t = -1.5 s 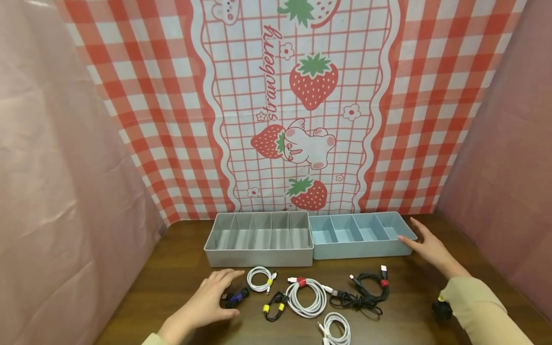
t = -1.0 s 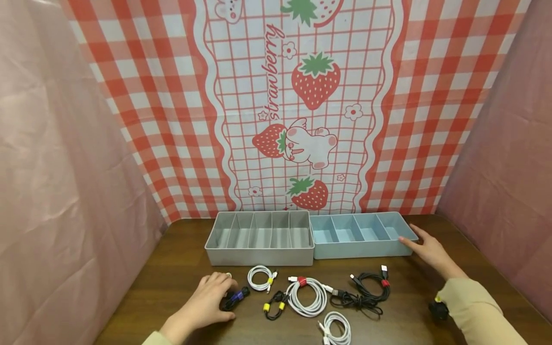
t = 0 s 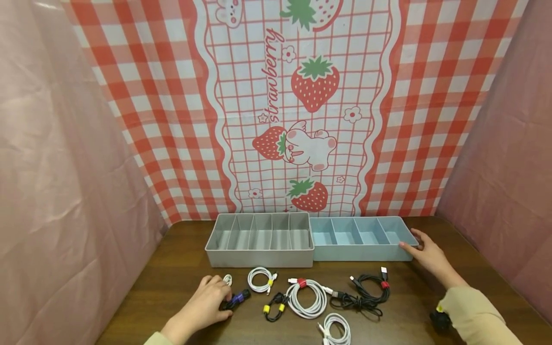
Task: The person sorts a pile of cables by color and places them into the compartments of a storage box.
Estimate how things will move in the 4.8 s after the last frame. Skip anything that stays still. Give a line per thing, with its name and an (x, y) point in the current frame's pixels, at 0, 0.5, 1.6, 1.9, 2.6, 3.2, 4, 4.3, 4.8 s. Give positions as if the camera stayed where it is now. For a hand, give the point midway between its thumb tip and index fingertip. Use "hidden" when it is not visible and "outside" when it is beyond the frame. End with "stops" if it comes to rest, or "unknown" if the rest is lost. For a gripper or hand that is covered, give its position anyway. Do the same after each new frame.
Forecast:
black cable with purple tie: (235, 299) (237, 295) (239, 268) (240, 257) (240, 234) (238, 221) (239, 227) (240, 232) (241, 234)
left hand: (235, 306) (237, 296) (239, 267) (237, 257) (238, 235) (237, 222) (239, 226) (241, 230) (244, 232)

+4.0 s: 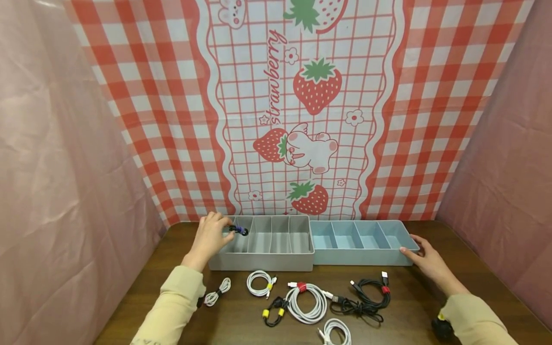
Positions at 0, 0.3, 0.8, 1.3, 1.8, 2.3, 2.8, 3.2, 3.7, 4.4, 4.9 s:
black cable with purple tie: (239, 230) (240, 234) (241, 237) (241, 238) (241, 243) (244, 237) stops
left hand: (239, 229) (240, 232) (244, 235) (246, 237) (245, 237) (244, 236) (245, 236) (247, 236) (254, 244) (264, 270) (273, 293)

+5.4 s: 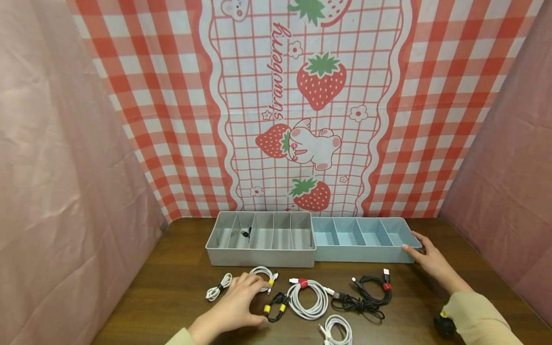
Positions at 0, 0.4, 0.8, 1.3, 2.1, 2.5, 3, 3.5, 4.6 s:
black cable with yellow ties: (276, 307) (276, 307) (276, 307) (277, 307) (276, 305) (275, 306) (272, 301) (273, 298) (270, 289)
left hand: (275, 301) (275, 307) (272, 309) (272, 308) (276, 312) (275, 312) (273, 303) (273, 300) (272, 292)

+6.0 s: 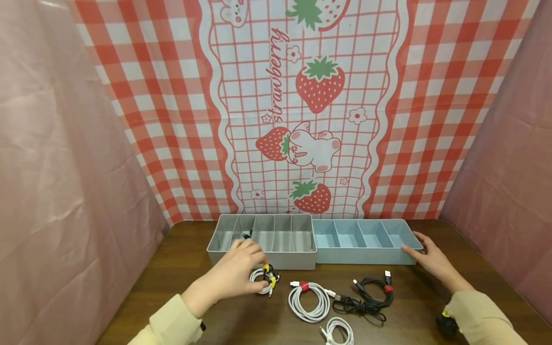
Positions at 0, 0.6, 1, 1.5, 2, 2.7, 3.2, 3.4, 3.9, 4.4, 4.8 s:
black cable with yellow ties: (270, 274) (266, 257) (263, 246) (259, 230) (259, 224) (259, 219) (254, 220) (254, 221) (256, 227) (257, 233) (256, 236)
left hand: (272, 274) (268, 258) (265, 248) (262, 233) (261, 226) (263, 221) (258, 221) (257, 222) (260, 228) (262, 233) (263, 236)

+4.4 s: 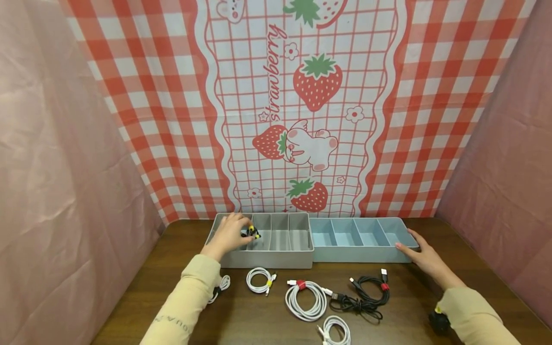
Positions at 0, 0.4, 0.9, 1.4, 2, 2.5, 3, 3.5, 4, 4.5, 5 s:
black cable with yellow ties: (254, 232) (253, 236) (254, 238) (256, 244) stops
left hand: (258, 232) (260, 235) (261, 236) (260, 235) (265, 229) (270, 226) (275, 224) (281, 227) (292, 232) (310, 243) (325, 258)

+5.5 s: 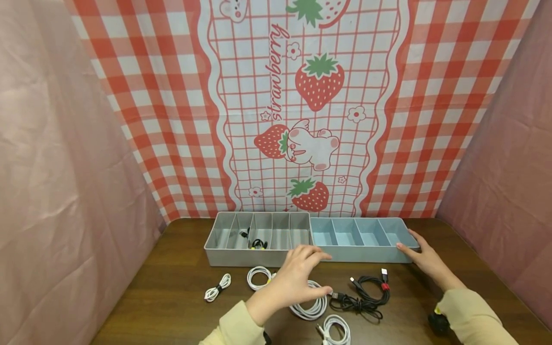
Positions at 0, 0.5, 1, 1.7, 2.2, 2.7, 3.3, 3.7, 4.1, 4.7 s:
left hand: (336, 272) (343, 278) (348, 282) (350, 292) (346, 300) (345, 303) (348, 302) (350, 300) (351, 297) (352, 294)

